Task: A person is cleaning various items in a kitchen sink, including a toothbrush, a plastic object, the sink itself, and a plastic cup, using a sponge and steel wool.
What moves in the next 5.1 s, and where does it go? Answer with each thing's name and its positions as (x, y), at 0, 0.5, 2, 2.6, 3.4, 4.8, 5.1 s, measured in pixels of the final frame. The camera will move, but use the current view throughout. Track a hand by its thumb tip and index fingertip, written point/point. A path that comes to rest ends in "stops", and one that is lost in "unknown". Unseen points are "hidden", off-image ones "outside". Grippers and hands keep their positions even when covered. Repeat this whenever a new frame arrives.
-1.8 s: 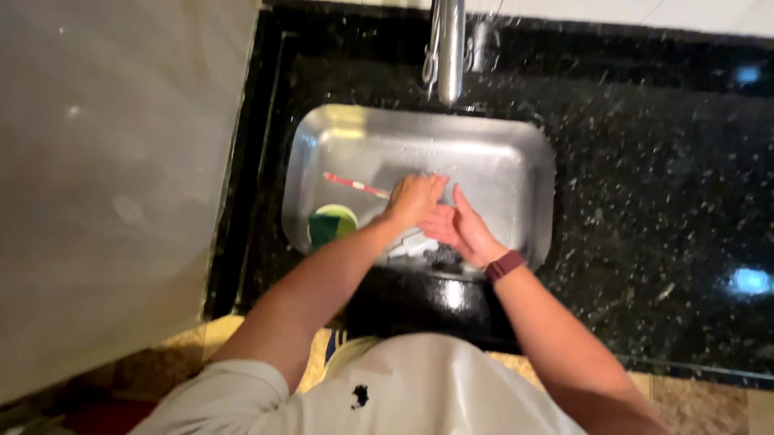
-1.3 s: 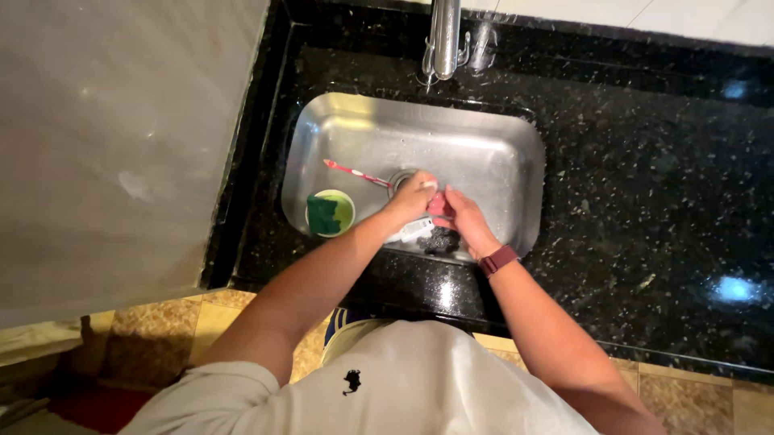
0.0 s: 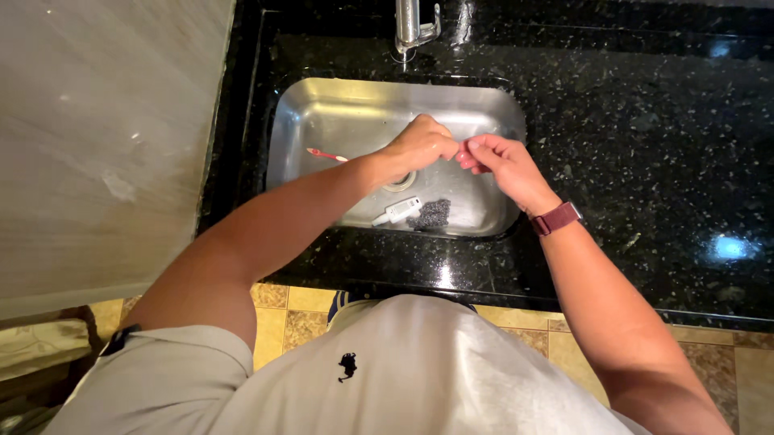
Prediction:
red and white toothbrush: (336, 157) (336, 157) (362, 141) (371, 125) (312, 71) hidden hidden
left hand: (450, 156)/(440, 159) (459, 140)/(454, 148) (354, 153)/(356, 153) (379, 146)/(377, 146) (335, 89)/(334, 93) (325, 186)/(319, 174) (309, 187)/(307, 181)
right hand: (468, 142)/(460, 148) (474, 123)/(461, 131) (433, 135)/(416, 145) (393, 142)/(394, 160) (401, 148)/(399, 149) (380, 155)/(376, 155) (362, 167)/(360, 168)

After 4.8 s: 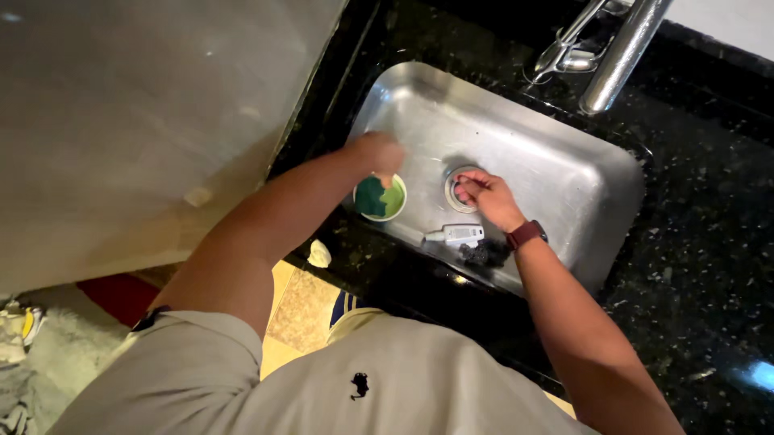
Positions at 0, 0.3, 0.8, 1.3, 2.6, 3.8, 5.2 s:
plastic tub of green dish soap: (380, 196) (383, 192) (483, 186) (539, 192) (514, 153) (539, 175) (467, 171)
green scouring sponge: (370, 197) (374, 192) (472, 171) (475, 184) hidden (634, 77) (397, 225)
left hand: (389, 188)/(386, 171) (371, 180)/(371, 171) (459, 154)/(457, 156) (488, 164)/(473, 166) (630, 44)/(608, 53) (606, 20)/(626, 34) (449, 185)/(442, 196)
right hand: (462, 179)/(457, 177) (437, 185)/(434, 184) (512, 159)/(479, 163) (535, 186)/(562, 163) (545, 135)/(515, 133) (512, 182)/(549, 151) (518, 181)/(508, 180)

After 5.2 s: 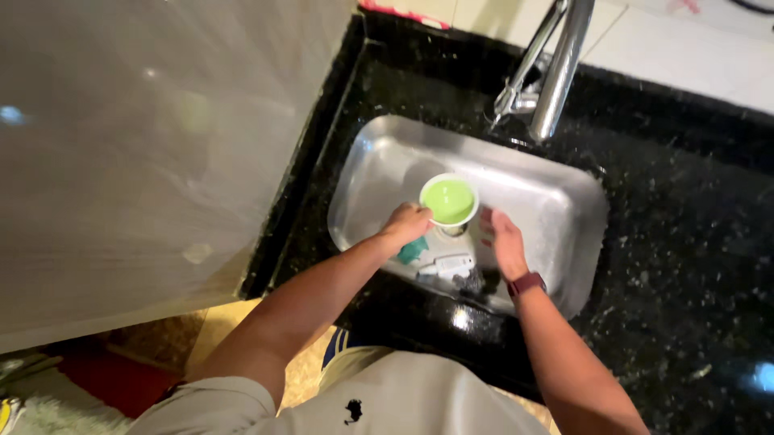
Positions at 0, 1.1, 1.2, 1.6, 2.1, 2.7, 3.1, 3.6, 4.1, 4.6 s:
plastic tub of green dish soap: (449, 202) (380, 60) stops
small white bottle with red label: (450, 266) (450, 266) (450, 266) (450, 266) (456, 268) (454, 209) (440, 117) (476, 7) (475, 16) (475, 16)
steel wool scrubber: (470, 283) (470, 283) (470, 283) (484, 285) (481, 285) (485, 295) (485, 295) (490, 290) (492, 285) (510, 223)
left hand: (435, 218)/(430, 229) (399, 211)/(404, 197) (403, 221)/(406, 210) (447, 272)/(446, 256) (440, 279)/(435, 262) (454, 229)/(455, 205) (459, 133)/(439, 126) (490, 24)/(463, 5) (491, 39)/(458, 21) (573, 103)/(568, 67)
right hand: (495, 207)/(487, 208) (474, 267)/(480, 259) (476, 271)/(488, 265) (473, 294)/(482, 281) (476, 296)/(480, 272) (449, 222)/(444, 224) (446, 189)/(470, 161) (499, 288)/(491, 274) (498, 298)/(499, 285) (519, 224)/(516, 226)

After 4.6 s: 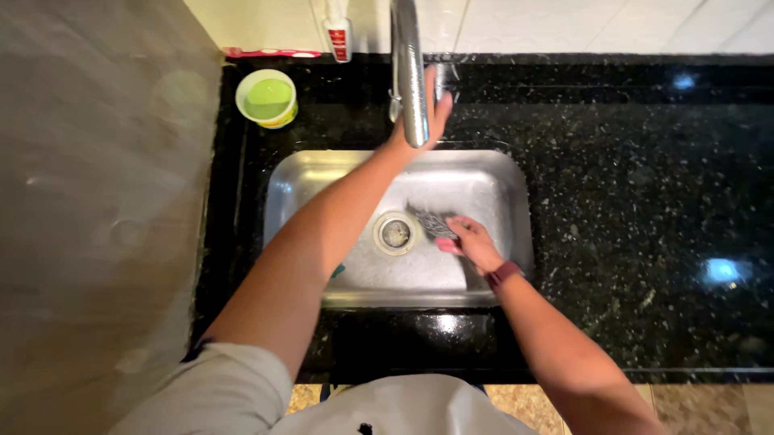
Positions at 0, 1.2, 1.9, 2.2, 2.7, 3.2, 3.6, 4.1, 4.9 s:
steel wool scrubber: (434, 224) hidden hidden (393, 188) (403, 200) (383, 196) (398, 200) (402, 216) (379, 264)
chrome faucet handle: (444, 88) (434, 102) stops
left hand: (450, 96)/(435, 65) (411, 185)/(402, 178) (404, 178)/(396, 187) (406, 190)/(395, 179) (393, 171)/(403, 182) (397, 143)/(399, 154) (432, 68)/(441, 99) (401, 200)/(394, 215) (396, 246)/(380, 235)
right hand: (446, 220)/(446, 221) (392, 184)/(388, 187) (390, 183)/(383, 189) (392, 183)/(382, 189) (394, 182)/(382, 191) (393, 178)/(386, 196) (404, 196)/(401, 188) (409, 218)/(398, 226) (421, 251)/(418, 249)

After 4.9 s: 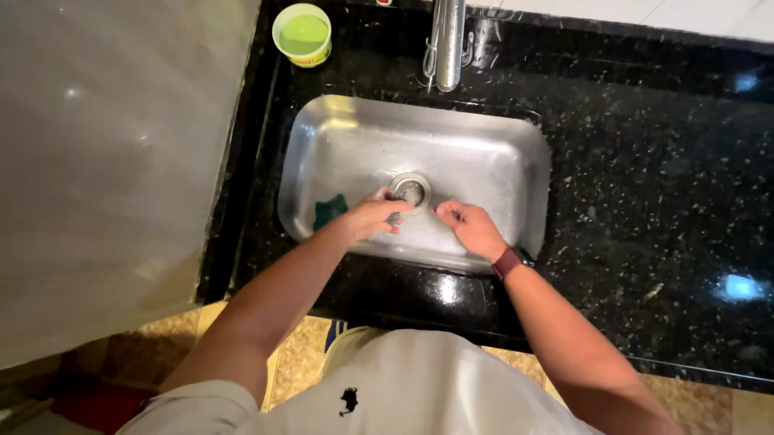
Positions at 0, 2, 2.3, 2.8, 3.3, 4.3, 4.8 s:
steel wool scrubber: (393, 217) (412, 208) (464, 172) (438, 213) (549, 77) stops
left hand: (412, 205)/(398, 193) (416, 216)/(411, 208) (474, 192)/(466, 164) (448, 228)/(438, 218) (562, 100)/(553, 66) (499, 239)/(516, 221) (402, 196)/(404, 187)
right hand: (436, 212)/(433, 211) (488, 228)/(484, 214) (492, 178)/(489, 198) (477, 243)/(472, 236) (479, 238)/(474, 234) (439, 255)/(441, 258) (434, 250)/(445, 250)

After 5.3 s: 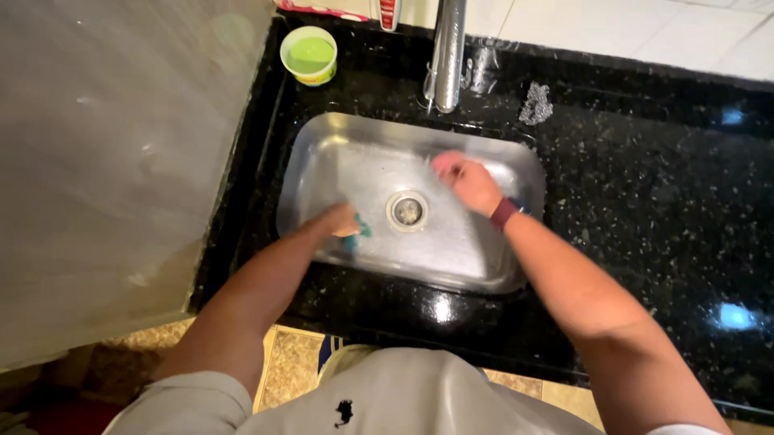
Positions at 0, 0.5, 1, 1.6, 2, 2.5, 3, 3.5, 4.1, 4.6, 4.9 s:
plastic tub of green dish soap: (310, 56) (310, 56) (310, 56) (310, 56) (310, 56) (310, 56) (310, 56) (310, 56) (310, 56) (310, 56) (318, 39)
green scouring sponge: (356, 232) (420, 173) (434, 159) (442, 156) (419, 171) (437, 157) (421, 162) (407, 180) (358, 167) (316, 26) hidden
left hand: (357, 227)/(352, 222) (424, 176)/(425, 164) (438, 151)/(440, 157) (444, 142)/(441, 149) (424, 150)/(431, 139) (442, 126)/(449, 163) (429, 152)/(436, 158) (416, 176)/(413, 191) (364, 153)/(356, 155) (346, 60)/(324, 40) (347, 55)/(331, 48)
right hand: (445, 172)/(436, 168) (474, 66)/(469, 94) (434, 148)/(417, 156) (434, 136)/(418, 143) (431, 127)/(415, 132) (464, 133)/(448, 135) (484, 64)/(468, 88) (415, 192)/(410, 187) (382, 160)/(381, 163) (410, 187)/(404, 187) (433, 192)/(428, 189)

